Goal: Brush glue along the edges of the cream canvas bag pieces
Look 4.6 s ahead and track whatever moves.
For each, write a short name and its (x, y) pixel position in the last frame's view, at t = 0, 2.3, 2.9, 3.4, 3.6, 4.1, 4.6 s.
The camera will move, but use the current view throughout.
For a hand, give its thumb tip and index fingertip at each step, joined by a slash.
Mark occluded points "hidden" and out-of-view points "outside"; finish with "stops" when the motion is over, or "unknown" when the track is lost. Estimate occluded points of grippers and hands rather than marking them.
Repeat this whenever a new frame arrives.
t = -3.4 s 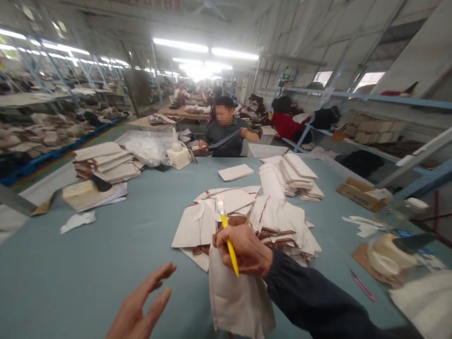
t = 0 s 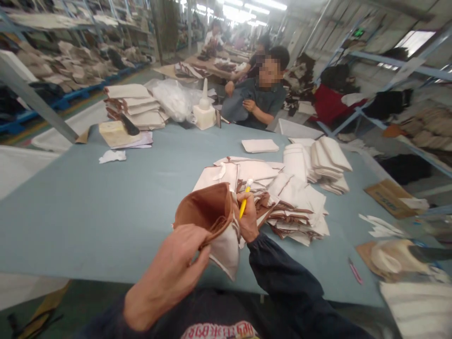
yellow-handled glue brush: (245, 199) (242, 195) (242, 195) (215, 197) (206, 205) (211, 225) (218, 230)
cream canvas bag piece with brown lining: (210, 226) hidden (140, 212) (128, 215) (145, 204) (145, 206) (135, 199)
cream canvas bag piece with brown lining: (215, 178) (215, 178) (215, 178) (190, 182) (188, 186) (191, 197) (193, 202)
right hand: (233, 200)/(238, 201) (230, 193)/(235, 194) (233, 194)/(236, 195) (209, 199)/(205, 202) (197, 209)/(192, 212) (201, 227)/(197, 229) (205, 231)/(204, 236)

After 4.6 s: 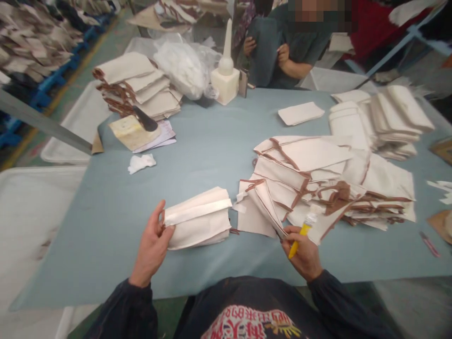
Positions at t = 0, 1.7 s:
yellow-handled glue brush: (302, 236) (293, 220)
left hand: (174, 222)/(162, 203) (233, 215)/(239, 188)
right hand: (285, 238)/(284, 243) (262, 225)/(276, 225)

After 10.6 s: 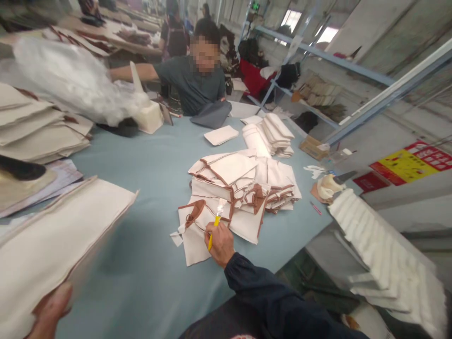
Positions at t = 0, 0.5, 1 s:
yellow-handled glue brush: (215, 226) (237, 240) (269, 247)
cream canvas bag piece with brown lining: hidden (107, 286) (108, 297)
cream canvas bag piece with brown lining: (198, 229) (194, 250) (209, 254)
right hand: (209, 231)/(206, 232) (223, 248)/(224, 252) (245, 263)/(256, 269)

